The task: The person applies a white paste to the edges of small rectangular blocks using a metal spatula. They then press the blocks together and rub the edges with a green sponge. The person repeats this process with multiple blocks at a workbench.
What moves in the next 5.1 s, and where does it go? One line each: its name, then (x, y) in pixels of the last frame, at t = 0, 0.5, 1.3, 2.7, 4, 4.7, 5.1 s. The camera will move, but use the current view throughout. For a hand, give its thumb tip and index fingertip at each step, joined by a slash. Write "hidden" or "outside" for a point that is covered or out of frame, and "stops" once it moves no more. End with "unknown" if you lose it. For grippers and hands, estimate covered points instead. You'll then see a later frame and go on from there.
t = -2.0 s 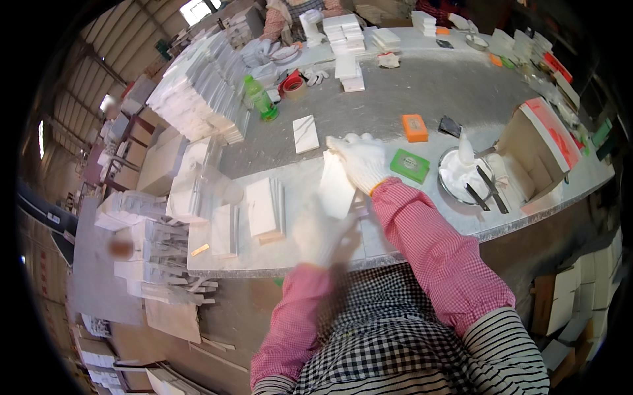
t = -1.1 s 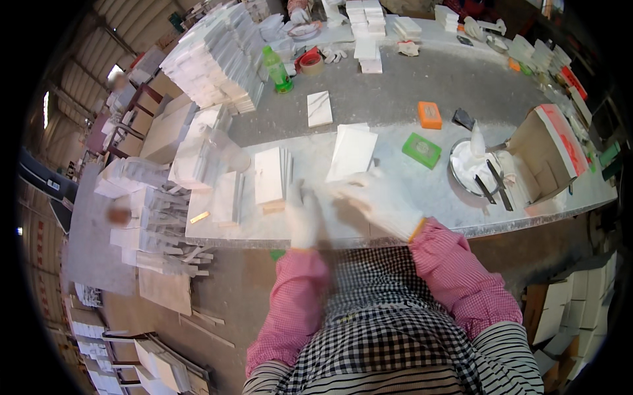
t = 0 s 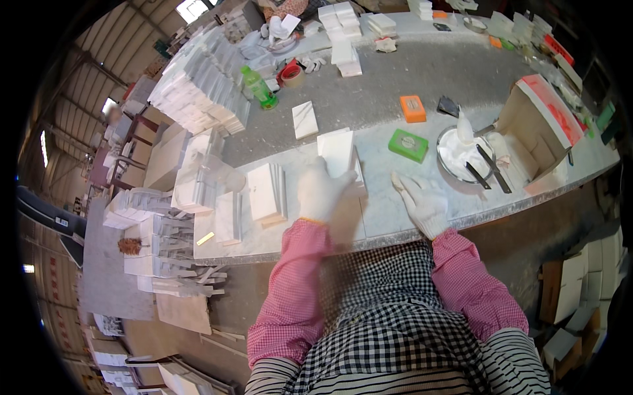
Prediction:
white marble tile: (338, 156) (337, 159) (336, 158) (360, 206) (369, 209) (366, 213) (363, 198)
off-white wiping rag: (397, 182) (399, 182) (396, 181) (411, 193) stops
left hand: (352, 173)/(325, 171) (277, 189)/(255, 192) (328, 175)/(330, 192) (350, 226)/(353, 222) (332, 207)/(352, 220) (344, 210)/(356, 206) (352, 221)/(358, 214)
right hand: (405, 190)/(401, 175) (406, 190)/(403, 177) (406, 190)/(403, 177) (374, 203)/(373, 192) (392, 187)/(383, 188) (383, 191)/(377, 198) (377, 175)/(372, 177)

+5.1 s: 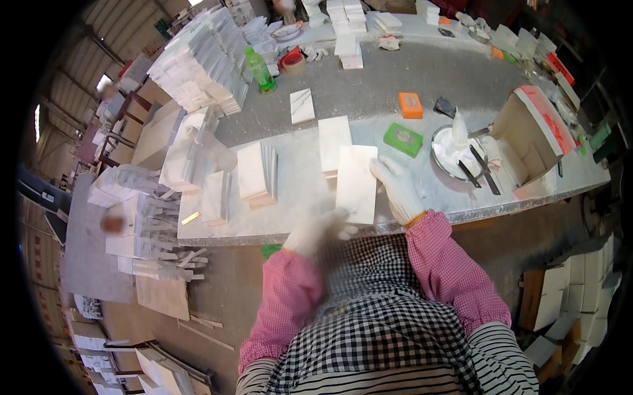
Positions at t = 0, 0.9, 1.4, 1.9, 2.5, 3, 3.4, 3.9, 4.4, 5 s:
white marble tile: (356, 185) (340, 164) (342, 171) (343, 170) (360, 177) (387, 197) (379, 203) (387, 199) (417, 187) (430, 180)
flat metal spatula blade: (469, 174) (469, 174) (469, 174) (469, 174) (469, 174) (469, 174) (469, 174) (469, 174) (464, 173) (449, 169)
off-white wiping rag: (405, 170) (325, 178) (327, 145) (336, 146) (393, 155) stops
left hand: (343, 207)/(348, 202) (333, 194)/(336, 183) (345, 193)/(349, 185) (340, 195)/(341, 186) (353, 211)/(357, 199) (392, 199)/(377, 172) (403, 210)/(371, 175) (408, 204)/(385, 177) (437, 185)/(421, 172) (447, 187)/(432, 165)
right hand: (373, 163)/(367, 166) (341, 193)/(323, 181) (340, 154)/(325, 138) (343, 151)/(331, 140) (378, 173)/(379, 163) (394, 213)/(396, 205) (389, 225)/(391, 216) (467, 176)/(473, 166) (466, 174)/(471, 175) (459, 181)/(459, 174)

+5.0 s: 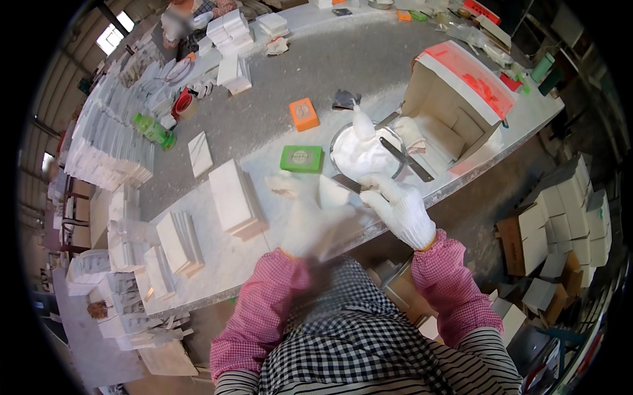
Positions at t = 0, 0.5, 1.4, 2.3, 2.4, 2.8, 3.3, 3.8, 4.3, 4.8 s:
white marble tile: (333, 204) (331, 211) (329, 219) (311, 223) (311, 223) (310, 224) (304, 224) (308, 225) (315, 230) (317, 210)
flat metal spatula blade: (352, 185) (357, 181) (342, 178) (333, 175) (331, 176) (326, 180) (328, 189) (313, 198) (327, 192) (369, 170)
left hand: (353, 208)/(334, 183) (351, 215)/(331, 192) (348, 223)/(322, 202) (328, 223)/(311, 201) (329, 224)/(311, 201) (329, 223)/(307, 204) (326, 229)/(302, 200) (328, 228)/(301, 202) (334, 238)/(321, 204) (339, 218)/(320, 188)
right hand: (367, 195)/(367, 185) (368, 191)/(366, 189) (354, 202)/(351, 199) (336, 201)/(335, 200) (335, 202)/(333, 201) (332, 205)/(332, 203) (342, 207)/(342, 203) (336, 212)/(336, 207) (339, 206)/(335, 201) (380, 181)/(379, 180)

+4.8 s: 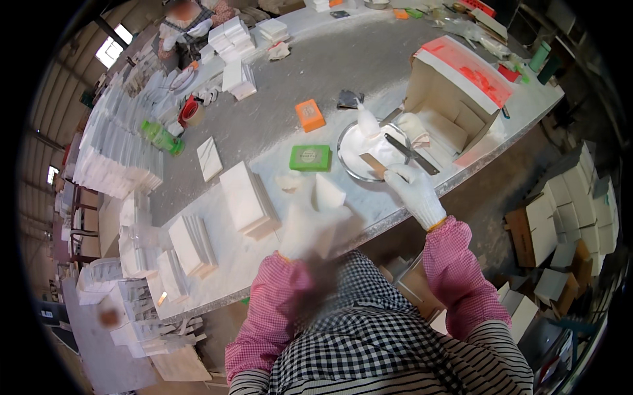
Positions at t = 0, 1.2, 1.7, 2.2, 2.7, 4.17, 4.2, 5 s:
white marble tile: (328, 205) (341, 172) (348, 164) (350, 163) (352, 162) stops
flat metal spatula blade: (377, 166) (384, 157) (379, 144) (380, 142) (381, 139) (386, 165) (386, 164) (389, 142)
left hand: (350, 212)/(330, 184) (356, 167)/(337, 147) (365, 163)/(351, 145) (367, 161)/(352, 146) (368, 160)/(348, 144) (368, 161)/(349, 144) (368, 162)/(349, 144) (377, 161)/(353, 143)
right hand: (388, 176)/(387, 175) (398, 161)/(392, 161) (399, 156)/(392, 155) (396, 155)/(391, 149) (398, 155)/(394, 149) (393, 167)/(392, 166) (394, 166)/(392, 165) (405, 156)/(402, 153)

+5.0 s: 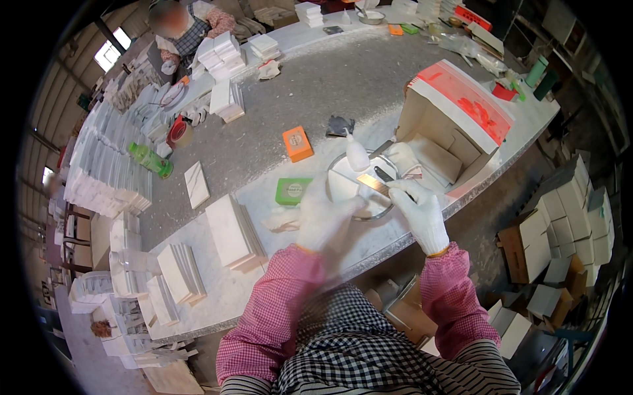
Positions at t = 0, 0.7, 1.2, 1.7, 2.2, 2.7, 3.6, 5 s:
flat metal spatula blade: (376, 185) (383, 188) (380, 188) (379, 186) (380, 207) stops
small white glue bottle: (356, 154) (356, 154) (356, 154) (356, 154) (356, 154) (358, 148) (393, 175) (386, 198)
right hand: (394, 193)/(390, 188) (397, 192)/(392, 188) (395, 194)/(391, 189) (393, 196)/(389, 188) (387, 195)/(390, 191) (357, 143)/(358, 139) (399, 186)/(397, 174) (398, 195)/(398, 190)

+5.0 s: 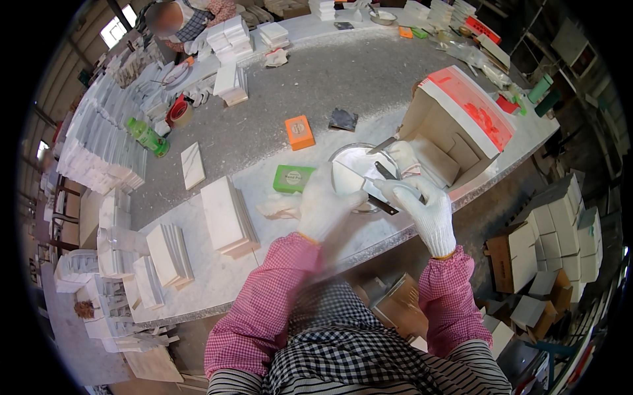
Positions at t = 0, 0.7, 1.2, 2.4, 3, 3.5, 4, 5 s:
white marble tile: (347, 192) (347, 191) (347, 191) (327, 207) (315, 215) (316, 213) (325, 210) (329, 208)
flat metal spatula blade: (382, 204) (382, 204) (382, 204) (382, 204) (381, 202) (381, 192) (386, 182) (383, 187)
small white glue bottle: (388, 192) (388, 190) (388, 190) (357, 151) stops
left hand: (364, 194)/(338, 170) (364, 194)/(337, 170) (365, 195)/(338, 168) (346, 197)/(339, 180) (324, 186)/(330, 188) (332, 210)/(328, 183) (343, 214)/(344, 183) (350, 215)/(351, 187)
right hand: (398, 191)/(397, 186) (398, 191)/(397, 187) (398, 190)/(398, 187) (356, 157)/(363, 155) (379, 208)/(387, 205) (385, 197)/(381, 195) (393, 195)/(385, 191) (390, 200)/(385, 191)

